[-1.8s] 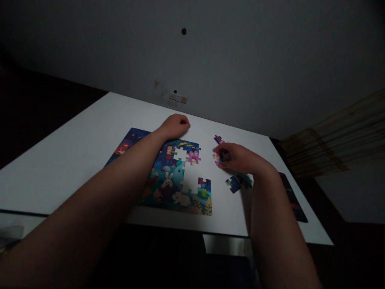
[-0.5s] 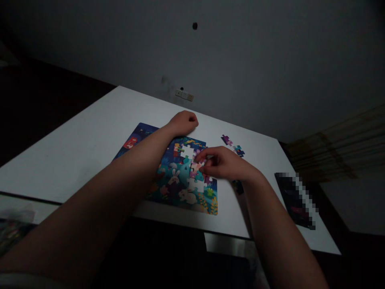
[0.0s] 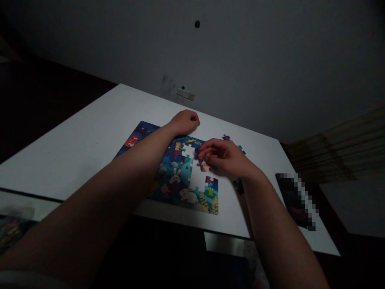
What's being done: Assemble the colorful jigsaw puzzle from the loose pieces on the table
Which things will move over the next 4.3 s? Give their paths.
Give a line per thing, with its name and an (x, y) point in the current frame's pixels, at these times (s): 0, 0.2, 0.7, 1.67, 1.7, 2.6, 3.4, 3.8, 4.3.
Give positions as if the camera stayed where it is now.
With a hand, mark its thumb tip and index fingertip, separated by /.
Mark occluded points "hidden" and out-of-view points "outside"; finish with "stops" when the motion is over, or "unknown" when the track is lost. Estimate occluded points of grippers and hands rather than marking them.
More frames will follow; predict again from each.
right hand: (202, 163)/(198, 154) (199, 162)/(196, 154) (208, 157)/(203, 153) (206, 167)/(202, 158) (205, 167)/(204, 161) (201, 166)/(203, 160) (201, 168)/(205, 160) (211, 161)/(202, 156) (209, 158)/(204, 154)

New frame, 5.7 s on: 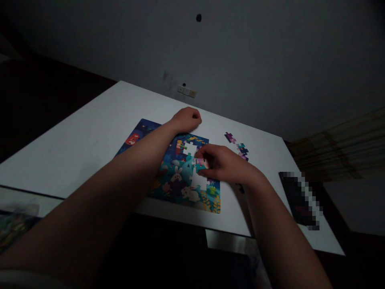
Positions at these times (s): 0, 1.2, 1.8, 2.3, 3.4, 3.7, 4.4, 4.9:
left hand: (199, 121)/(199, 124) (198, 122)/(199, 124) (199, 122)/(199, 124) (199, 122)/(199, 124) (204, 137)/(206, 137) (206, 143)/(208, 143) (207, 143)/(209, 141) (202, 128)/(203, 130)
right hand: (202, 171)/(197, 161) (199, 162)/(193, 163) (198, 162)/(193, 157) (198, 172)/(194, 160) (200, 169)/(195, 163) (206, 169)/(198, 167) (192, 188)/(189, 178) (246, 159)/(249, 157)

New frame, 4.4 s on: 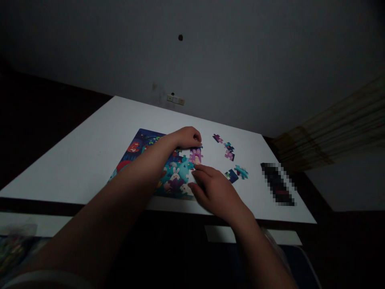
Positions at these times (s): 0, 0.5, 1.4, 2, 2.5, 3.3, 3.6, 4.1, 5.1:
purple and pink puzzle piece: (229, 156) (229, 156) (222, 160) (206, 164) (206, 165) (208, 164) (206, 166) (209, 163) (205, 155)
left hand: (199, 145)/(200, 144) (192, 133)/(194, 134) stops
right hand: (189, 185)/(186, 177) (233, 156)/(235, 154) (219, 160)/(221, 159) (206, 165)/(203, 160) (207, 166)/(205, 163) (208, 161)/(209, 161) (205, 164)/(208, 165) (208, 160)/(208, 158) (206, 152)/(206, 149)

